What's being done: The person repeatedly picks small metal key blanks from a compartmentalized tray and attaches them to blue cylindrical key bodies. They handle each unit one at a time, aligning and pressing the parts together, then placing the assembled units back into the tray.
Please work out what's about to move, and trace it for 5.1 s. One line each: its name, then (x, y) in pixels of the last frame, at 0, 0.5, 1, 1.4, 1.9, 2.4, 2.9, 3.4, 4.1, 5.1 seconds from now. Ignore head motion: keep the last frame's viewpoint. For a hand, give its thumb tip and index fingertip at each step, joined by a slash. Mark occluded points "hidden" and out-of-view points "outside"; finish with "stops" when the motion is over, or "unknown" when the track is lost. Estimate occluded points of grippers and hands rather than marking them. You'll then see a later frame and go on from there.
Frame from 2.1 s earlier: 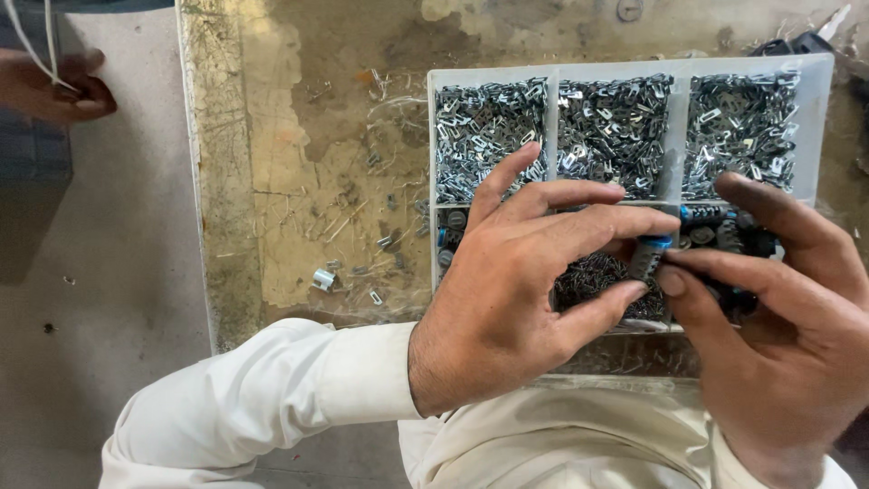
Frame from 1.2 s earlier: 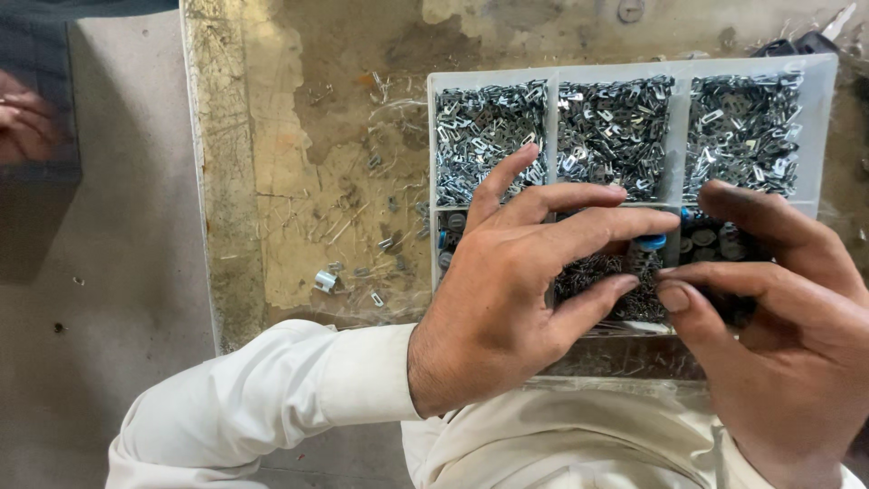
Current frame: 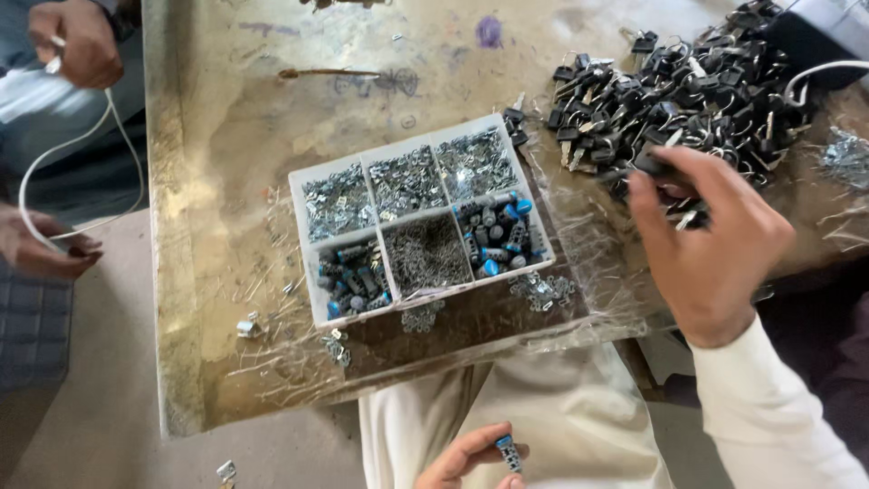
grey lock cylinder with blue cap: (509, 454) (518, 438) (507, 416) (503, 409) (494, 397) (494, 391) (485, 378) (490, 383) (467, 382) (470, 371)
black-headed keys on a ring: (668, 183) (562, 222) (545, 233) (548, 241) stops
left hand: (520, 473)/(503, 425) (521, 467)/(514, 416) (513, 445)/(507, 398) (511, 436)/(503, 389) (506, 426)/(491, 377) (504, 418)/(490, 374) (496, 402)/(483, 359) (497, 410)/(488, 362) (477, 406)/(466, 360) (477, 394)/(464, 353)
right hand: (646, 171)/(664, 162) (541, 238)/(536, 215) (525, 233)/(524, 214) (571, 263)/(570, 237) (538, 311)/(540, 287) (540, 320)/(537, 287) (512, 383)/(512, 361) (511, 389)/(512, 371) (486, 343)/(480, 319) (489, 372)/(488, 352)

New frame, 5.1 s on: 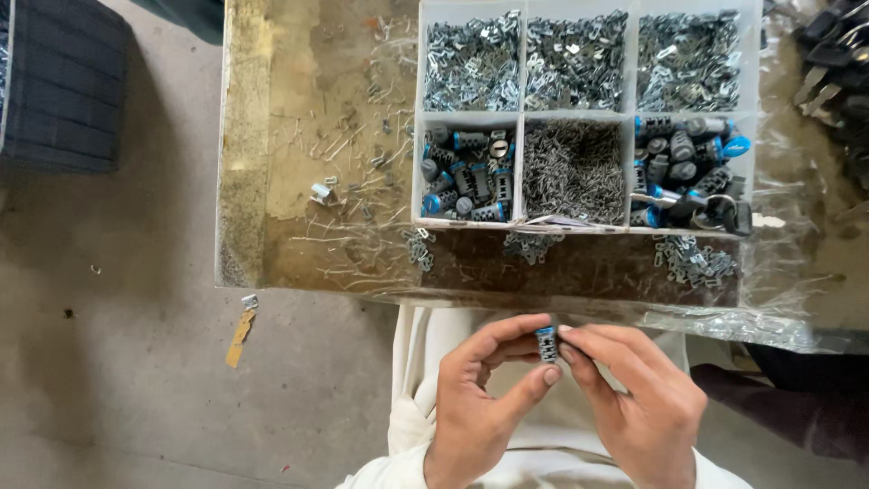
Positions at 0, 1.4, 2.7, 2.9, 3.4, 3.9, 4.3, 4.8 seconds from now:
grey lock cylinder with blue cap: (547, 345) (438, 323) (545, 346) (545, 349) (553, 352) (522, 332) (524, 326) (547, 340)
left hand: (555, 375)/(542, 321) (450, 349)/(435, 301) (549, 377)/(542, 320) (550, 377)/(544, 324) (555, 381)/(552, 323) (532, 363)/(520, 308) (533, 357)/(521, 306) (554, 370)/(544, 315)
right hand: (570, 351)/(576, 328) (466, 287)/(440, 240) (577, 356)/(586, 338) (578, 361)/(587, 340) (574, 364)/(574, 340) (565, 294)/(566, 263) (563, 307)/(561, 276) (566, 352)/(573, 331)

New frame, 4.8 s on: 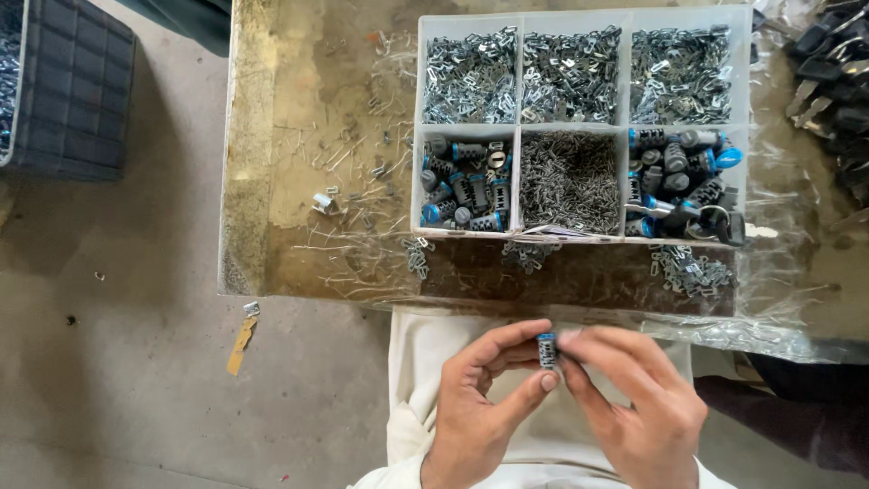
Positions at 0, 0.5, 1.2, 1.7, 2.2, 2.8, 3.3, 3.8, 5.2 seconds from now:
grey lock cylinder with blue cap: (547, 350) (548, 355) (431, 324) (464, 327) (540, 350) (540, 348) (517, 335) (539, 340) (569, 368)
left hand: (554, 381)/(545, 325) (553, 386)/(545, 327) (445, 349)/(431, 302) (474, 353)/(459, 306) (547, 381)/(536, 322) (548, 380)/(538, 322) (525, 363)/(514, 314) (548, 366)/(535, 313) (571, 383)/(564, 345)
right hand: (566, 363)/(573, 341) (568, 372)/(568, 349) (448, 317)/(426, 265) (485, 340)/(491, 317) (567, 367)/(574, 350) (569, 359)/(560, 329) (555, 313)/(558, 281) (569, 347)/(575, 329) (625, 324)/(630, 289)

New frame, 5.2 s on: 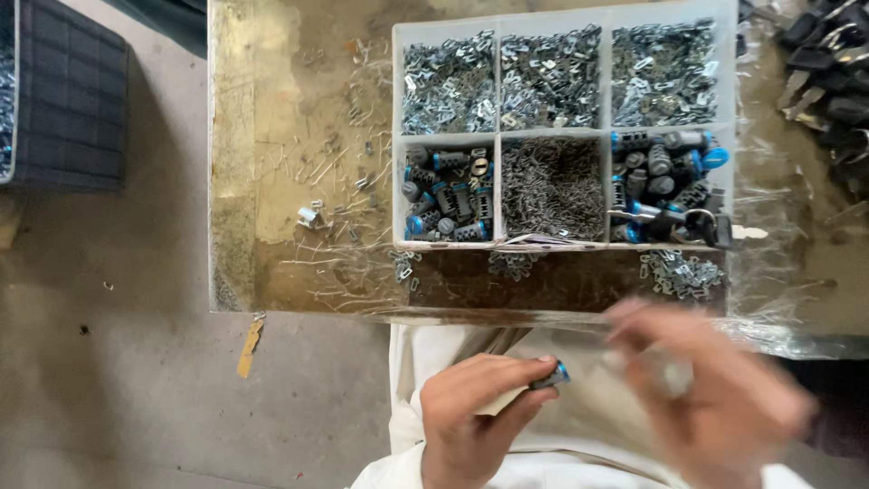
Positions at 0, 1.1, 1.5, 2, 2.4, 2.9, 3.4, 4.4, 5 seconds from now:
grey lock cylinder with blue cap: (549, 376) (519, 408) hidden hidden hidden hidden hidden hidden hidden
black-headed keys on a ring: (688, 225) (568, 408) hidden hidden hidden hidden hidden hidden hidden
grey lock cylinder with blue cap: hidden hidden hidden (555, 291) (557, 293) (568, 136) (564, 154) (560, 161) (559, 154)
left hand: (552, 390)/(543, 355) (519, 370)/(498, 316) (448, 205)/(447, 173) (527, 281)/(538, 251) (562, 318)/(555, 251) (559, 163)/(572, 103) (552, 189)/(573, 128) (554, 200)/(568, 132) (552, 191)/(567, 126)
right hand: (605, 328)/(609, 292) (543, 410)/(536, 379) (666, 353)/(701, 266) (595, 320)/(602, 278) (577, 300)/(585, 263) (568, 193)/(575, 157) (589, 182)/(598, 158) (590, 183)/(599, 171) (573, 209)/(580, 178)

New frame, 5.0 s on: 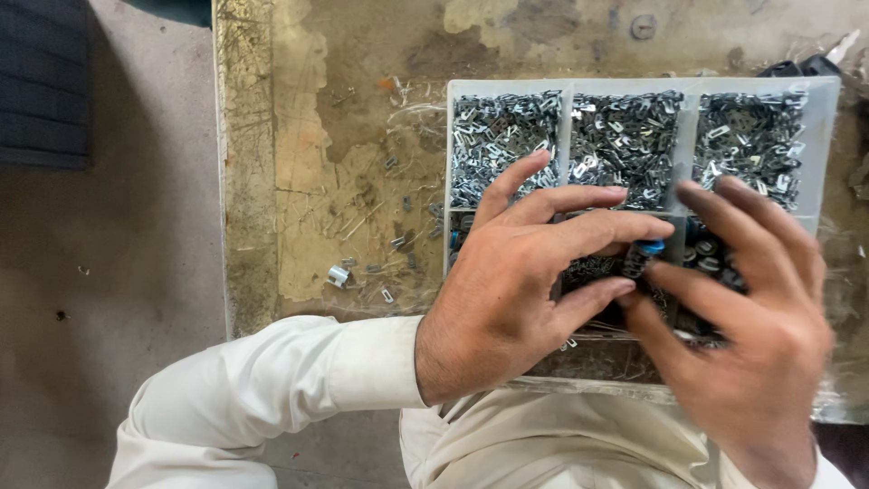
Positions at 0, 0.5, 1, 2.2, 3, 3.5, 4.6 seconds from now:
left hand: (628, 298)/(660, 234) (632, 306)/(658, 234) (623, 297)/(656, 233) (626, 318)/(655, 250) (627, 318)/(655, 247) (625, 318)/(667, 254) (629, 314)/(655, 248)
right hand: (639, 297)/(653, 266) (663, 283)/(679, 272) (639, 303)/(648, 274) (663, 283)/(672, 272) (663, 288)/(674, 280) stops

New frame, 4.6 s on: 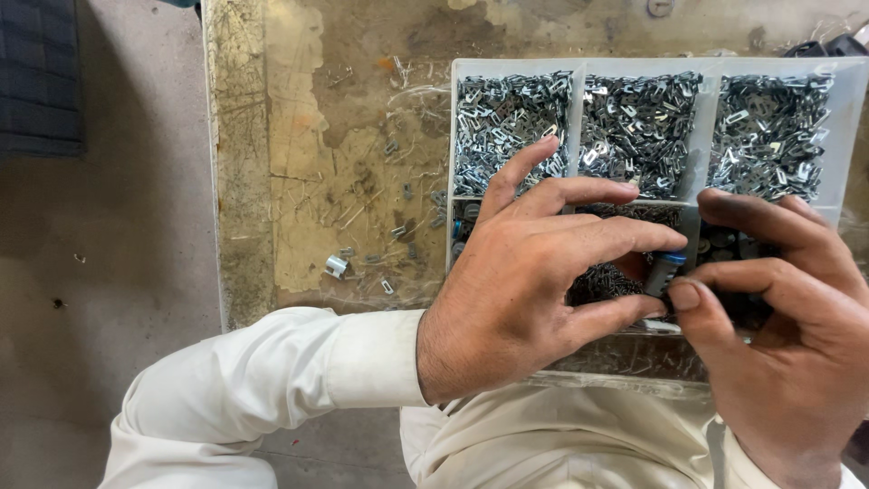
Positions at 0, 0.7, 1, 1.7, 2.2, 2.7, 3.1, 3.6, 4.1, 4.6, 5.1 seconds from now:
grey lock cylinder with blue cap: (663, 273) (650, 308) (643, 480) (618, 471) (611, 477) (614, 472) (582, 447) (454, 382) (511, 400) (586, 433) (590, 442)
black-headed keys on a ring: hidden hidden hidden outside (831, 380) (825, 393) (784, 410) stops
left hand: (645, 312)/(675, 244) (623, 353)/(653, 292) outside/(642, 451) outside/(615, 442) outside/(608, 449) outside/(613, 444) (588, 482)/(581, 420) (470, 411)/(449, 360) (522, 430)/(503, 370) (588, 464)/(582, 402) (588, 468)/(589, 411)
right hand: (679, 286)/(691, 283) (833, 294)/(864, 258) outside outside (773, 333)/(790, 319) (770, 335)/(798, 315) (812, 418)/(844, 408) (473, 390)/(456, 354) (543, 424)/(548, 407) (605, 439)/(614, 427) (607, 431)/(610, 413)

